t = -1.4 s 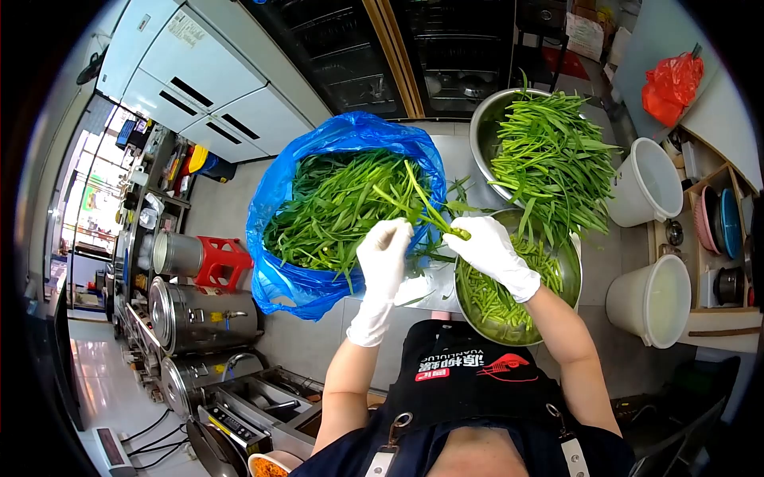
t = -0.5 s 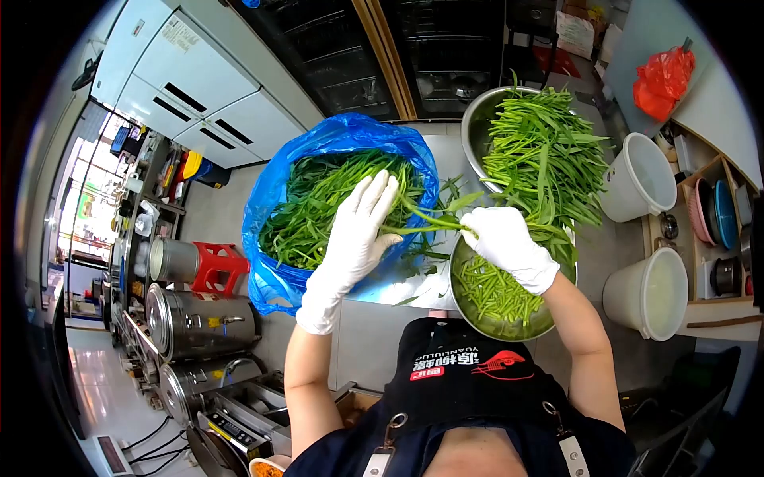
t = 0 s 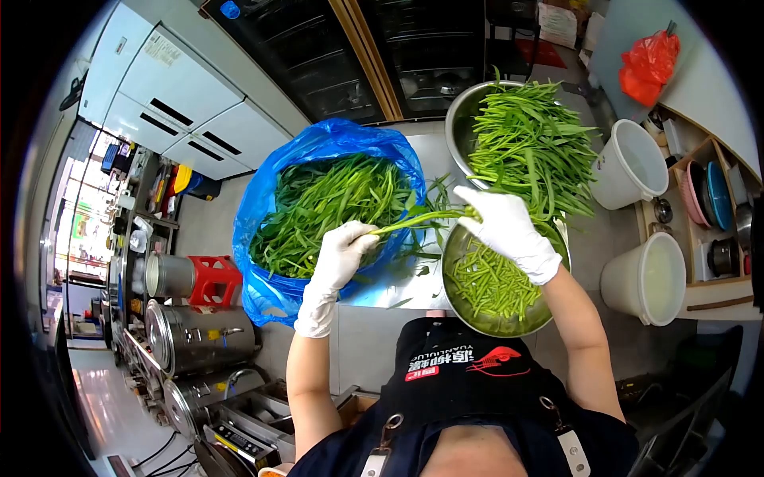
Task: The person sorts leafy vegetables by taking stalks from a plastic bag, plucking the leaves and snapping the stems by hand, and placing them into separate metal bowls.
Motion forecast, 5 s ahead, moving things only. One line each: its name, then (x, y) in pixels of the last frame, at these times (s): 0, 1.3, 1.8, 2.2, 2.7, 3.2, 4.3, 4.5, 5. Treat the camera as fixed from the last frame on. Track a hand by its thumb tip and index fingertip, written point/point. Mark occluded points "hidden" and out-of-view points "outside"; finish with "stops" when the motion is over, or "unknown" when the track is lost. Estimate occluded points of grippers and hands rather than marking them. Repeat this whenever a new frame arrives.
bunch of leafy water spinach tops: (507, 222) (491, 220) (480, 227) (508, 230) (479, 225) (484, 219) (565, 245) (533, 259) (457, 235)
green water spinach stalk: (408, 222) (407, 239) (409, 229) (384, 221) (391, 225) (398, 221) hidden hidden hidden
left hand: (373, 240)/(375, 233) (405, 246)/(402, 242) (376, 237)/(380, 231) (344, 237)/(348, 229) (358, 236)/(365, 231) (374, 227)/(381, 230) (400, 227)/(399, 227) (362, 224)/(356, 225) (384, 237)/(381, 233)
right hand: (464, 223)/(458, 192) (422, 243)/(415, 232) (474, 181)/(468, 181) (496, 190)/(489, 192) (435, 220)/(434, 216) (468, 177)/(461, 177) (578, 200)/(572, 199) (541, 206)/(532, 204) (441, 182)/(435, 182)

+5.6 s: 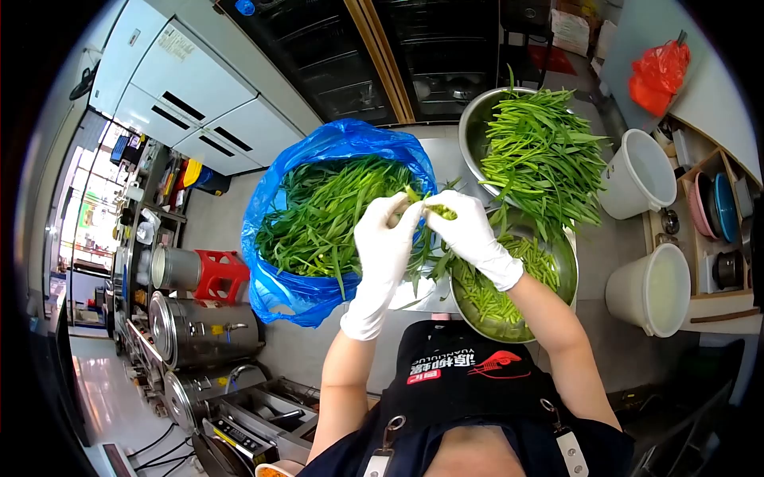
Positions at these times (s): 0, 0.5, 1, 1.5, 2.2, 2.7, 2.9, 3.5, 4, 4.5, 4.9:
bunch of leafy water spinach tops: (451, 244) (478, 234) (440, 243) (428, 251) (476, 214) (444, 264) (426, 266) (459, 252) (431, 285) (584, 291) (556, 298)
green water spinach stalk: (413, 200) (412, 207) (394, 217) (401, 219) (361, 228) (358, 222) (359, 221) (348, 230) (392, 234) hidden hidden
left hand: (413, 208)/(406, 202) (411, 211)/(407, 207) (389, 223)/(392, 218) (404, 227)/(405, 221) (324, 204)/(335, 203) (304, 207)/(313, 201) (318, 209)/(326, 204) (315, 222)/(325, 218) (391, 236)/(397, 235) (475, 269)/(476, 258) (425, 199)/(423, 195)
right hand: (425, 215)/(427, 205) (420, 227)/(424, 222) (414, 212)/(412, 206) (407, 213)/(404, 215) (482, 168)/(472, 176) (416, 241)/(412, 236) (398, 244)/(396, 233) (448, 200)/(442, 205) (404, 247)/(402, 248) (625, 234)/(614, 232) (577, 241)/(567, 243)

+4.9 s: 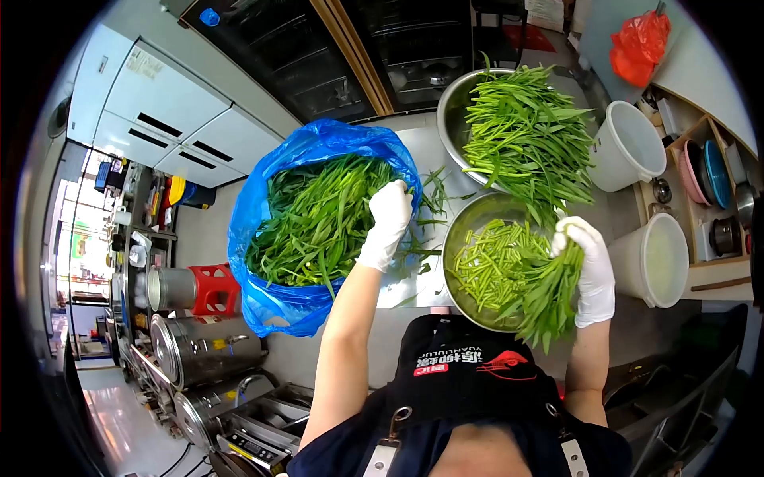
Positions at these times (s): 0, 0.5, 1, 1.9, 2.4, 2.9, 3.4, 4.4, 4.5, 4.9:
bunch of leafy water spinach tops: (553, 286) (515, 278) (436, 255) (414, 229) (394, 270) (502, 215) (566, 262) (486, 259) (458, 255) (451, 241)
green water spinach stalk: hidden (335, 208) (326, 243) (332, 246) (343, 233) (392, 266) hidden hidden hidden hidden
green water spinach stalk: hidden hidden hidden hidden hidden hidden hidden (320, 187) (352, 190) (417, 213)
left hand: (409, 193)/(406, 189) (314, 186)/(319, 179) (292, 216)/(296, 203) (313, 236)/(313, 228) (330, 220)/(335, 218) (407, 259)/(409, 252) (328, 186)/(331, 183) (310, 224)/(312, 217) (347, 232)/(352, 226) (425, 258)/(425, 249)
right hand: (570, 226)/(561, 229) (506, 227)/(497, 233) (393, 225)/(396, 229) (382, 192)/(380, 195) (350, 235)/(353, 242) (511, 155)/(501, 156) (593, 209)/(585, 209) (473, 211)/(461, 213) (445, 200)/(434, 202) (426, 194)/(419, 196)

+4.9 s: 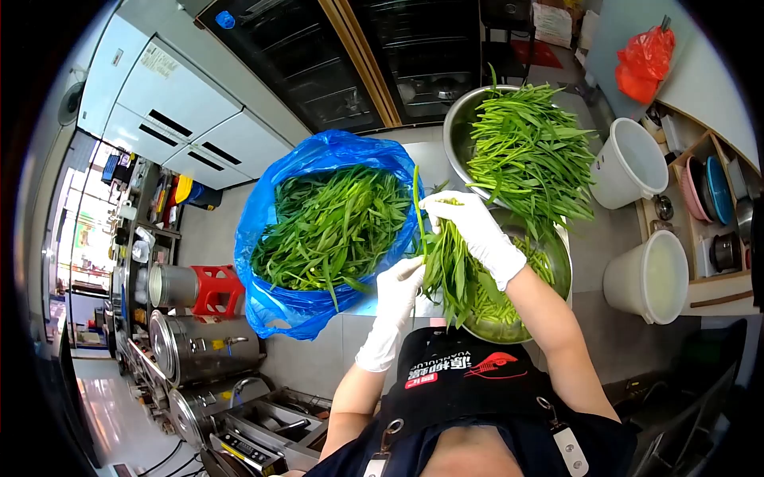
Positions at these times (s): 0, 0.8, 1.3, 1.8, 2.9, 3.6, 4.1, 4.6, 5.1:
bunch of leafy water spinach tops: (451, 253) (468, 271) (477, 273) (475, 271) (591, 105) (534, 101) (527, 109) stops
green water spinach stalk: (420, 224) (423, 236) (428, 235) (434, 234) hidden hidden hidden hidden hidden
left hand: (426, 268)/(427, 259) (409, 236)/(419, 201) (409, 229)/(409, 201) (427, 241)/(431, 232) (431, 267)/(426, 249) (413, 288)/(414, 273) (418, 289)/(419, 274) (411, 287)/(409, 272) (334, 239)/(310, 226)
right hand: (429, 207)/(423, 208) (431, 245)/(427, 250) (438, 247)/(435, 253) (437, 241)/(435, 250) (561, 53)/(557, 49) (495, 87)/(501, 87) (519, 105)/(528, 98) (582, 76)/(567, 73) (421, 207)/(414, 216)

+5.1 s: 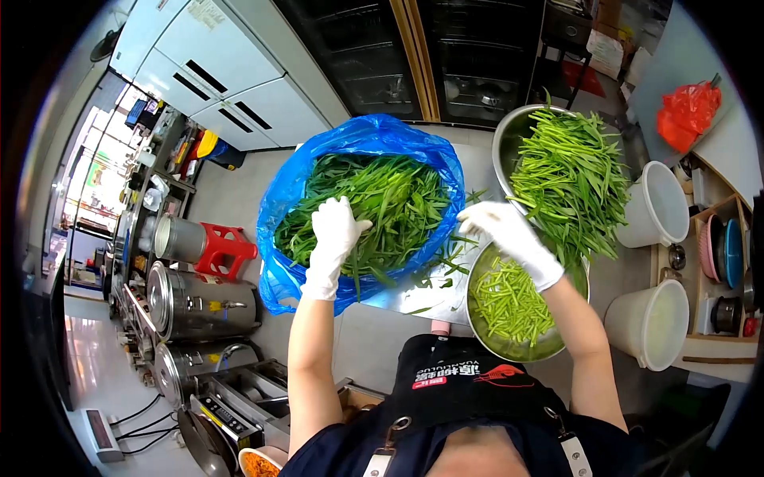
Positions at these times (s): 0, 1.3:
left hand: (367, 226)/(344, 208) (383, 203)/(381, 198)
right hand: (472, 215)/(461, 222) (476, 261)/(468, 268)

